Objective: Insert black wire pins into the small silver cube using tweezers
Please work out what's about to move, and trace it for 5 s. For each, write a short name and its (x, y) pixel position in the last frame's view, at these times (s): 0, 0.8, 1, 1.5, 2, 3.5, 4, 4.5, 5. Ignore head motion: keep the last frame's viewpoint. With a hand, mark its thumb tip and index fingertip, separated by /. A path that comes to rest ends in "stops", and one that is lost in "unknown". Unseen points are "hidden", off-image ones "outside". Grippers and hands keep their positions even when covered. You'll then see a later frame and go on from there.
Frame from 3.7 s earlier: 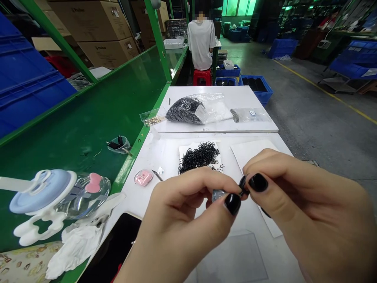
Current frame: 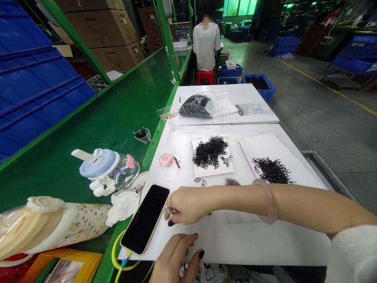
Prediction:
small silver cube: (210, 211) (210, 210) (214, 205) (242, 205) stops
long silver tweezers: (171, 211) (254, 157) (253, 162) (264, 162) (267, 161) (275, 158) (277, 157) (271, 169) (266, 167)
left hand: (195, 246)/(198, 238) (201, 213)/(203, 210) (211, 208)/(212, 206) (201, 215)/(204, 208) (206, 210)/(206, 209) (213, 195)/(209, 193) (226, 180)/(225, 181) (222, 222)/(224, 210) (226, 217)/(231, 211)
right hand: (165, 229)/(167, 223) (245, 158)/(242, 162) (245, 170)/(245, 170) (248, 171)/(246, 175) (251, 170)/(249, 173) (257, 168)/(255, 169) (258, 169)/(256, 169) (257, 186)/(255, 184) (252, 183)/(251, 181)

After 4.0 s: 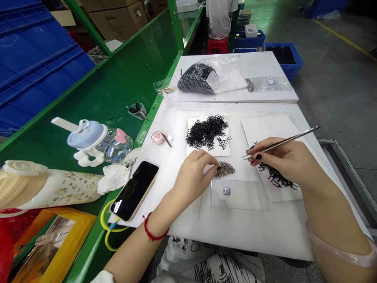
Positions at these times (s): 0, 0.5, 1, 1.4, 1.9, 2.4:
long silver tweezers: (281, 143) (267, 156) (262, 153) (263, 152) stops
left hand: (215, 164)/(214, 164) (206, 204)/(209, 194) (210, 200)/(216, 196) (212, 198)/(219, 197) (213, 198)/(219, 198) (217, 198)/(218, 199)
right hand: (253, 154)/(251, 154) (245, 173)/(244, 171) (241, 169)/(240, 167) (241, 167)/(241, 166) stops

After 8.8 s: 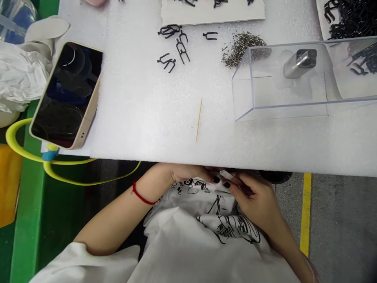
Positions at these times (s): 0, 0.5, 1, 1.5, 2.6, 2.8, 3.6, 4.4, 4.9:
long silver tweezers: (234, 180) (236, 181) (234, 180) (241, 177) (241, 178) (242, 184) (250, 170) (254, 169) (261, 185)
right hand: (230, 184)/(226, 182) (227, 185)/(223, 183) (227, 184)/(222, 183) (232, 179)/(228, 175) (236, 185)/(229, 176) (236, 190)/(228, 183) (238, 166)/(239, 157) (241, 166)/(243, 158) (252, 184)/(243, 183)

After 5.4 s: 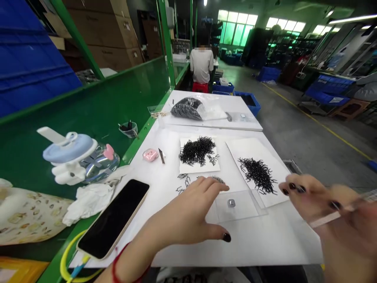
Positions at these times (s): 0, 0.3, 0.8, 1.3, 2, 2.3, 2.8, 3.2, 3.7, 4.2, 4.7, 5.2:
small silver cube: (231, 203) (231, 203) (231, 203) (224, 197) (222, 195) (223, 194) (222, 196) (222, 197) stops
long silver tweezers: (259, 205) (260, 154) (244, 166) (244, 168) (243, 170) (252, 163) (254, 177) (254, 178) (254, 177) (253, 177) (251, 179) (249, 177)
left hand: (224, 243)/(227, 198) (219, 232)/(229, 196) (226, 219)/(230, 197) (221, 214)/(224, 202) (224, 209)/(220, 199) (227, 203)/(221, 198) (228, 204)/(221, 199) (224, 206)/(220, 199) (222, 206)/(219, 199) (223, 207)/(219, 199) (228, 205)/(220, 199) (227, 201)/(223, 196)

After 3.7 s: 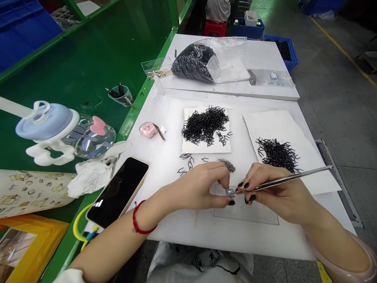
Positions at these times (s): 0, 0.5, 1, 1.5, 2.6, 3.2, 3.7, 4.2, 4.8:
long silver tweezers: (283, 180) (282, 180) (276, 181) (273, 176) (261, 154) (253, 157) (262, 155) (300, 166) (281, 176)
left hand: (228, 201)/(226, 193) (229, 202)/(225, 193) (236, 203)/(226, 192) (235, 197)/(230, 187) (237, 198)/(228, 184) (228, 203)/(229, 185) (228, 198)/(231, 191) (230, 199)/(233, 191) (230, 201)/(230, 190)
right hand: (249, 193)/(249, 194) (248, 194)/(248, 195) (246, 195)/(247, 196) (249, 192)/(245, 189) (240, 158)/(239, 161) (238, 159)/(238, 164) (241, 160)/(241, 165) (261, 181)/(264, 181) (248, 192)/(248, 191)

